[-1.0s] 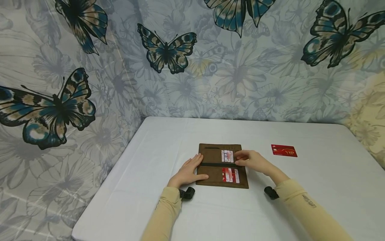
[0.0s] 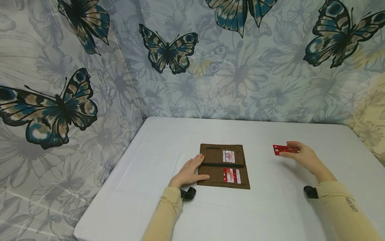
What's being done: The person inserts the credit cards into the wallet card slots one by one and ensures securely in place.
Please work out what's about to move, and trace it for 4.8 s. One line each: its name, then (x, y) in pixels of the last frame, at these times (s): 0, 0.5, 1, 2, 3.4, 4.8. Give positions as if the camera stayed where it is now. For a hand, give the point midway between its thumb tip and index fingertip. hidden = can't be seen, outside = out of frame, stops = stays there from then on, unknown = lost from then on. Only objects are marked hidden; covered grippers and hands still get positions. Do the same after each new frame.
red VIP card: (285, 151) (285, 151) (285, 151) (286, 151) (287, 150) (270, 152)
right hand: (289, 148) (300, 147) (300, 149) (299, 153) (301, 151) (284, 148)

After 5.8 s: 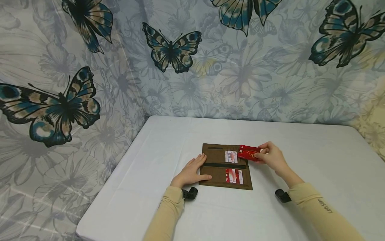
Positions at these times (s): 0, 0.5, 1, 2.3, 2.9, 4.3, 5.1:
red VIP card: (250, 153) (249, 158) (248, 158) (242, 158) stops
right hand: (264, 151) (263, 155) (262, 155) (255, 156) (255, 157) (251, 158) (252, 162)

